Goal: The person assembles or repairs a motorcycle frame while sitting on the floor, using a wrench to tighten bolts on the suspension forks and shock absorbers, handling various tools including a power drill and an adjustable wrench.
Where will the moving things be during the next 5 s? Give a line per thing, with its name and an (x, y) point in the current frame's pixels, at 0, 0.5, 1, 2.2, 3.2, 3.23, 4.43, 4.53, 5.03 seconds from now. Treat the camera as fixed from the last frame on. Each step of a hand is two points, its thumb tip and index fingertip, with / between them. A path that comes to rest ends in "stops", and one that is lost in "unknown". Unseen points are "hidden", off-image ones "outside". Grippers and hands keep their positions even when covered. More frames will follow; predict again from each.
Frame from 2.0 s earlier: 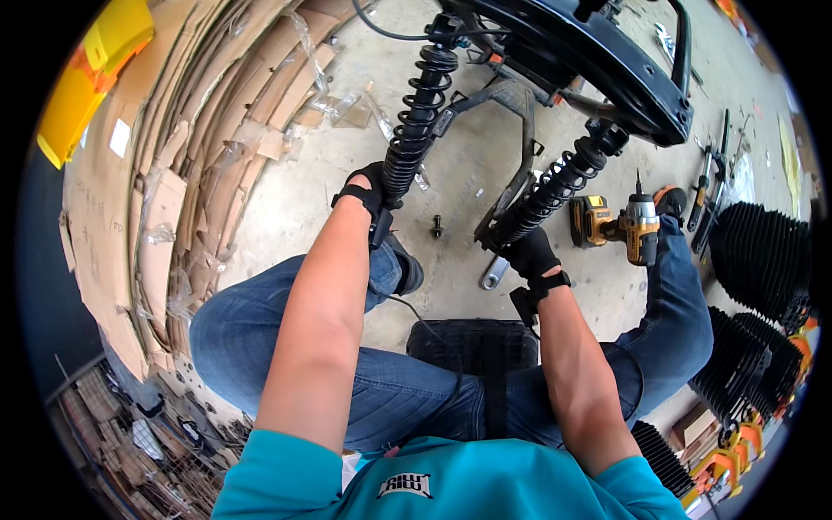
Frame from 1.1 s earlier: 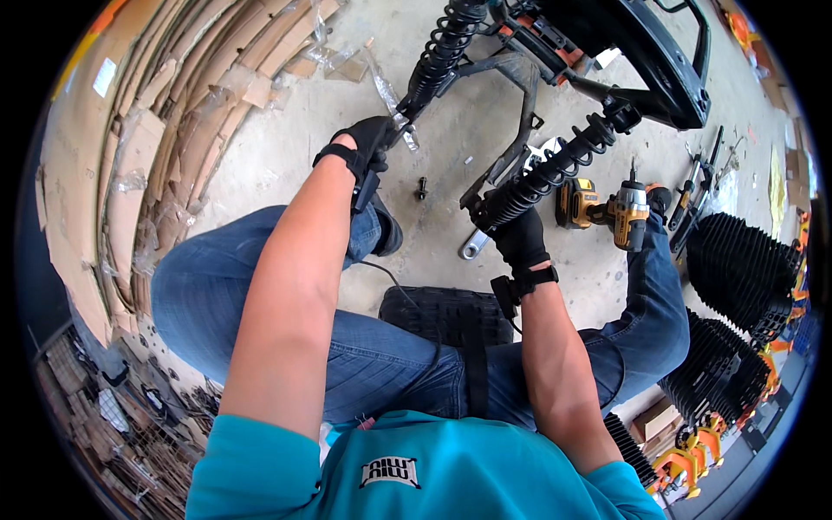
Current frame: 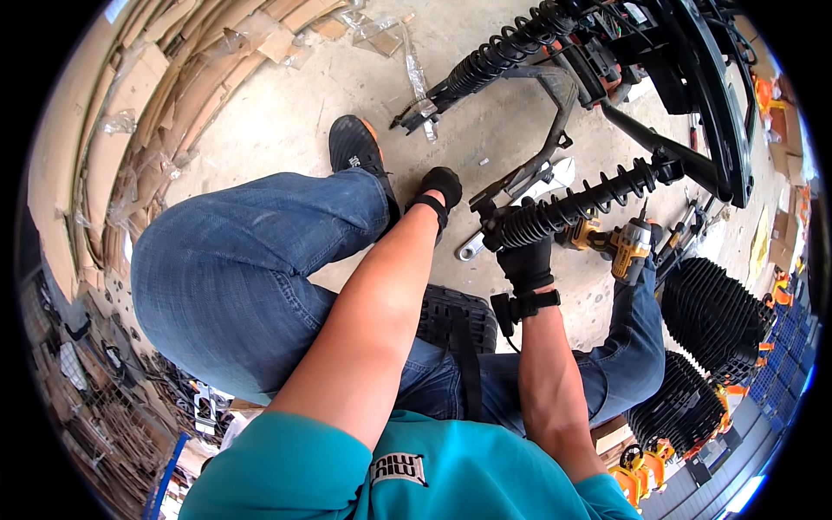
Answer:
black coil-spring shock absorber: (581, 203) (586, 207) (584, 201) (598, 185) (597, 167) (598, 165) (598, 172) (601, 175) (605, 188)
left hand: (456, 195)/(451, 190) (494, 211)/(486, 200) (487, 211)/(480, 201) (493, 217)/(486, 213) (488, 200)/(479, 198) (487, 200)/(478, 197) (493, 200)/(487, 203) stops
right hand: (518, 214)/(503, 214) (504, 228)/(504, 222) (558, 229)/(528, 199) (529, 204)/(530, 191) (536, 202)/(535, 192) (535, 202)/(535, 191) (538, 199)/(535, 196) (536, 202)/(535, 199) (535, 208)/(533, 205)

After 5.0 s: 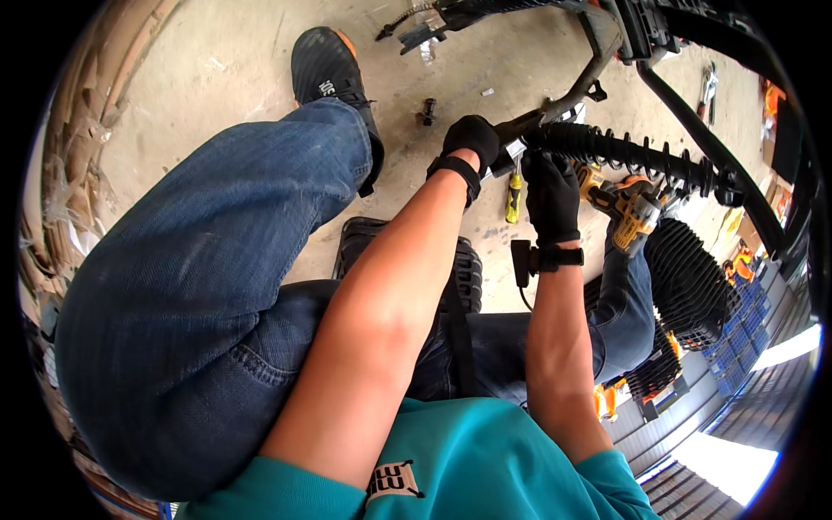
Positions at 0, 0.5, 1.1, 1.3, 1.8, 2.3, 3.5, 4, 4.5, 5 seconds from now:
right hand: (542, 156)/(540, 153) (544, 164)/(537, 160) (537, 176)/(529, 175) (538, 173)/(531, 166) (547, 161)/(538, 156) (545, 162)/(541, 155) (549, 169)/(542, 163) (540, 168)/(532, 165) (542, 162)/(531, 161) (532, 173)/(530, 158)

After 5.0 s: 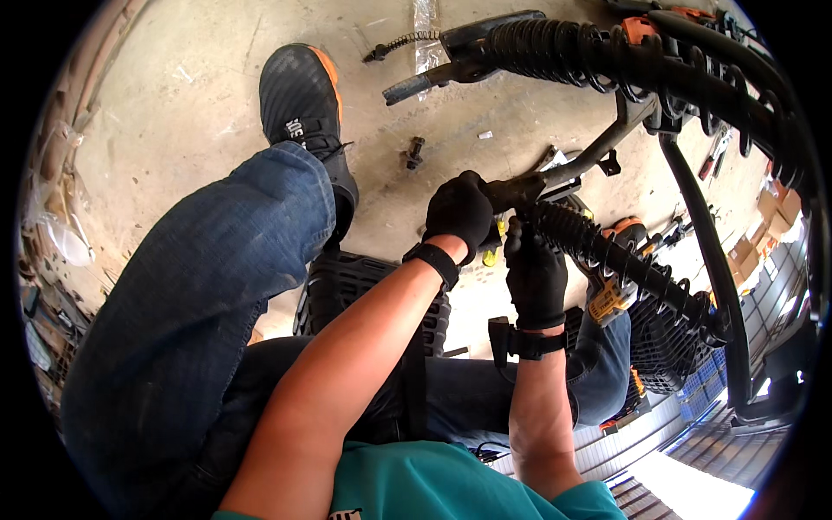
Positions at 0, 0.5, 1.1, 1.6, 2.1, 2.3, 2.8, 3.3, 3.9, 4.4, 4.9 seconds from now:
black coil-spring shock absorber: (619, 260) (626, 261) (630, 269) (639, 264) stops
small metal nut: hidden hidden hidden (488, 132) (495, 145) (496, 145) (495, 160) (495, 163) hidden hidden hidden
left hand: (476, 193)/(477, 191) (471, 185)/(471, 178) (470, 185)/(462, 179) (471, 129)/(482, 122) (488, 143)/(489, 142) (490, 141)/(493, 139) (494, 149)/(496, 146) (498, 151)/(497, 152) (508, 161)/(510, 156) (505, 166)/(503, 160) (504, 164)/(500, 163)
right hand: (518, 237)/(518, 218) (524, 234)/(516, 230) (521, 221)/(517, 219) (519, 213)/(514, 206) (514, 207)/(510, 200) (513, 206)/(508, 198) (517, 209)/(507, 202) (515, 207)/(508, 198) (516, 208)/(506, 202) (517, 210)/(508, 206) (513, 207)/(504, 199)

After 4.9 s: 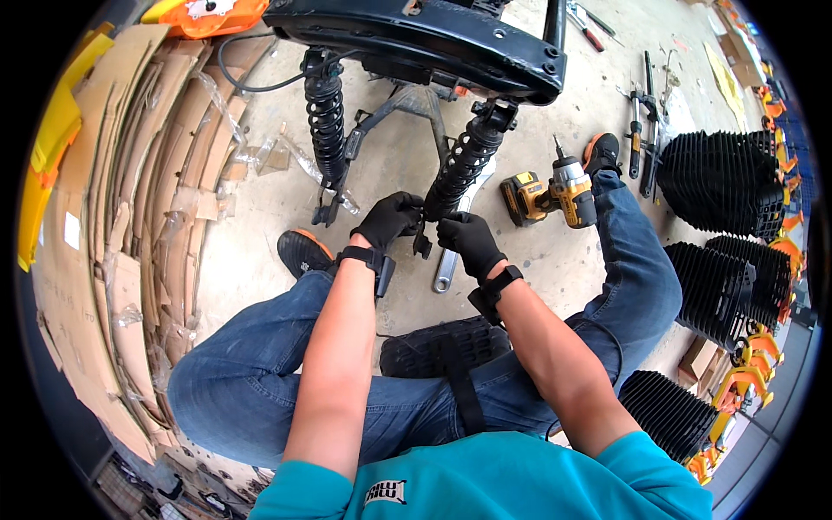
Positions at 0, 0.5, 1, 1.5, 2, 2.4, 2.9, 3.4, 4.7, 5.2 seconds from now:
left hand: (418, 207)/(421, 208) (420, 197)/(419, 212) (421, 198)/(423, 208) (419, 196)/(420, 211) (419, 189)/(421, 208) (422, 194)/(424, 207) (423, 196)/(423, 209) (425, 194)/(424, 207) (417, 200)/(420, 209) (419, 202)/(420, 201)

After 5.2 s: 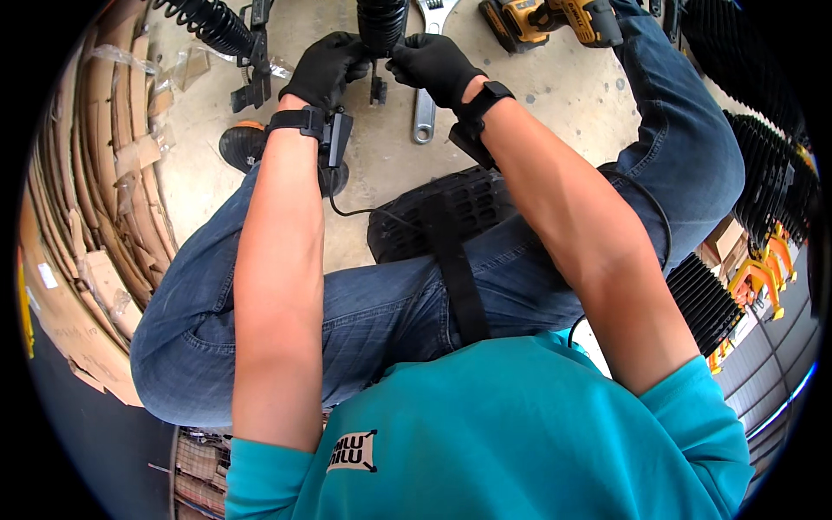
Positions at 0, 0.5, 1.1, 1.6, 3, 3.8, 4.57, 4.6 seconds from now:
left hand: (364, 42)/(368, 41) (344, 46)/(348, 43) (184, 32)/(199, 25) unknown
right hand: (390, 49)/(389, 57) (402, 43)/(399, 56) (429, 109)/(435, 111) (469, 167)/(476, 167) (382, 310)/(387, 302) (298, 110)/(299, 118) (286, 33)/(288, 43) (285, 33)/(286, 44)

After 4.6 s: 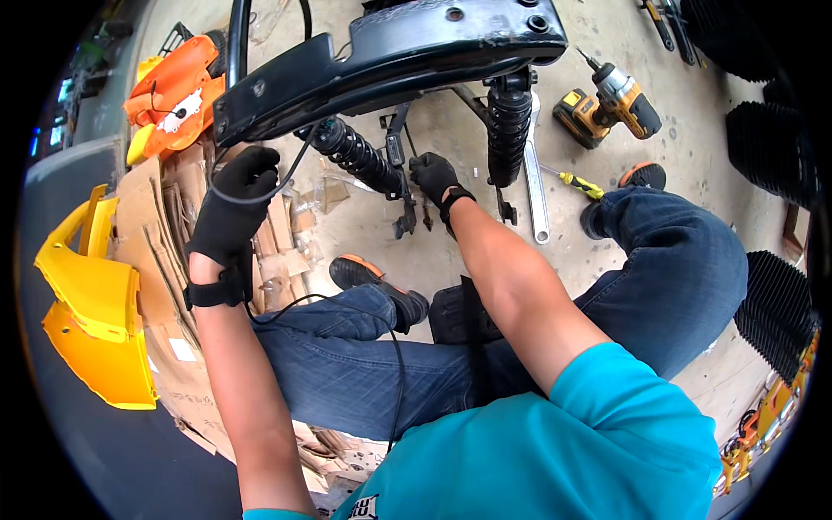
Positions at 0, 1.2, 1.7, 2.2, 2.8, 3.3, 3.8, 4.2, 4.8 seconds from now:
dark bolt with nut: (468, 223) (468, 223) (468, 223) (468, 223) (468, 223) (468, 223) (461, 223) (436, 219) (435, 209)
left hand: (271, 173)/(275, 158) (384, 193)/(377, 172) (410, 176)/(408, 167) (397, 190)/(400, 182) (392, 190)/(392, 179) (391, 187)/(395, 176) (406, 204)/(404, 202) (432, 203)/(444, 202) (430, 201)/(441, 195)
right hand: (409, 162)/(411, 171) (449, 219)/(451, 224) (421, 213)/(422, 196) (432, 202)/(438, 199) (438, 211)/(444, 205) (485, 232)/(492, 228) (469, 226)/(473, 219) (458, 215)/(449, 192) (455, 206)/(445, 187)

